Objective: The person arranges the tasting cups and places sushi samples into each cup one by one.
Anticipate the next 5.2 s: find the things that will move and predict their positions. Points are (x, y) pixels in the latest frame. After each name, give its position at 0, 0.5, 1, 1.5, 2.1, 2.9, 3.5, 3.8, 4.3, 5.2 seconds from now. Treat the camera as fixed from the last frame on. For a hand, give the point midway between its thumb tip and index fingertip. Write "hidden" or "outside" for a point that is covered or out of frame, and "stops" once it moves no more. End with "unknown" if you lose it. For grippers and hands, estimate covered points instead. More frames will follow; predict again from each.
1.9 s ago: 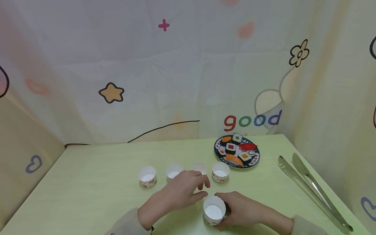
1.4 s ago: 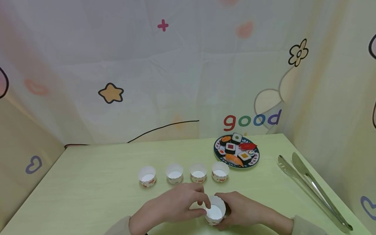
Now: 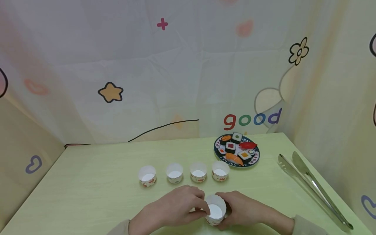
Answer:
white paper cup with red pattern: (215, 209) (215, 209) (216, 206) (213, 202) (196, 194) (174, 194) (157, 199) (150, 200) (145, 203) (145, 203)
left hand: (207, 209) (207, 209) (208, 207) (205, 202) (189, 195) (170, 195) (155, 199) (148, 200) (142, 200) (158, 191)

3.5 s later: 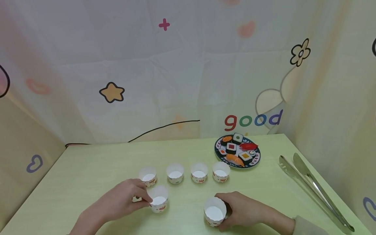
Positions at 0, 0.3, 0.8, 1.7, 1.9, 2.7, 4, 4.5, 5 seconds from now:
white paper cup with red pattern: (158, 199) (152, 200) (146, 203) stops
left hand: (155, 200) (148, 200) (143, 200) (159, 191) (165, 193) (189, 202) (205, 210) stops

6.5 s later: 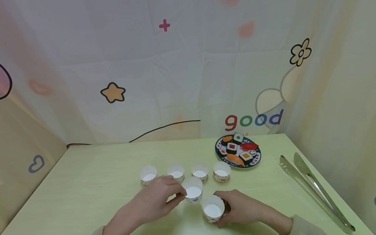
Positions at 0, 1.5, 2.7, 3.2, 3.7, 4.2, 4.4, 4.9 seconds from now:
white paper cup with green pattern: (193, 191) (177, 198) (175, 193) stops
left hand: (187, 193) (172, 199) (182, 196) (194, 198) (203, 205) (205, 209) stops

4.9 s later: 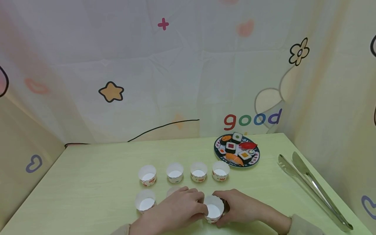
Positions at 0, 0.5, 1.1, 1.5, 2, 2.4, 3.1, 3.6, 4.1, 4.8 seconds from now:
white patterned paper cup: (214, 208) (214, 208) (215, 204) (211, 194) (206, 187) (204, 188) (204, 197) stops
white paper cup with orange pattern: hidden hidden hidden (214, 212) (215, 213) (216, 214) (218, 217) (218, 217) (219, 217) (224, 202)
left hand: (205, 211) (206, 210) (207, 203) (205, 194) (200, 187) (199, 188) (197, 195) (197, 195) (196, 194) (190, 191)
right hand: (212, 207) (212, 207) (212, 206) (213, 207) (215, 210) (216, 210) (217, 213) (217, 213) (218, 212) (224, 200)

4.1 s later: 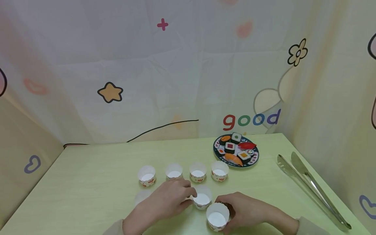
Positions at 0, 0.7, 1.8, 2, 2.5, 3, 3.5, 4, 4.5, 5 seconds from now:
white paper cup with orange pattern: (218, 217) (224, 202) (226, 192) stops
left hand: (195, 194) (190, 192) (176, 176) (173, 173) (163, 168) (155, 165) (153, 168) (153, 170) stops
right hand: (217, 212) (224, 200) (227, 189) (226, 188) (231, 189) (238, 189) (249, 183) (258, 177) (269, 167) (279, 163)

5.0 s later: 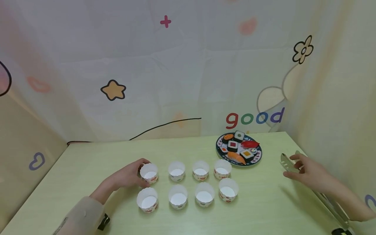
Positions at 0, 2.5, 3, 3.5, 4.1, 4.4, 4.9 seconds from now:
metal tongs: (323, 195) (310, 172) (309, 164) (302, 159) (288, 161) (282, 161) (279, 162)
right hand: (282, 162) (301, 170) (302, 165) (294, 159) (279, 161) (275, 162) (272, 163)

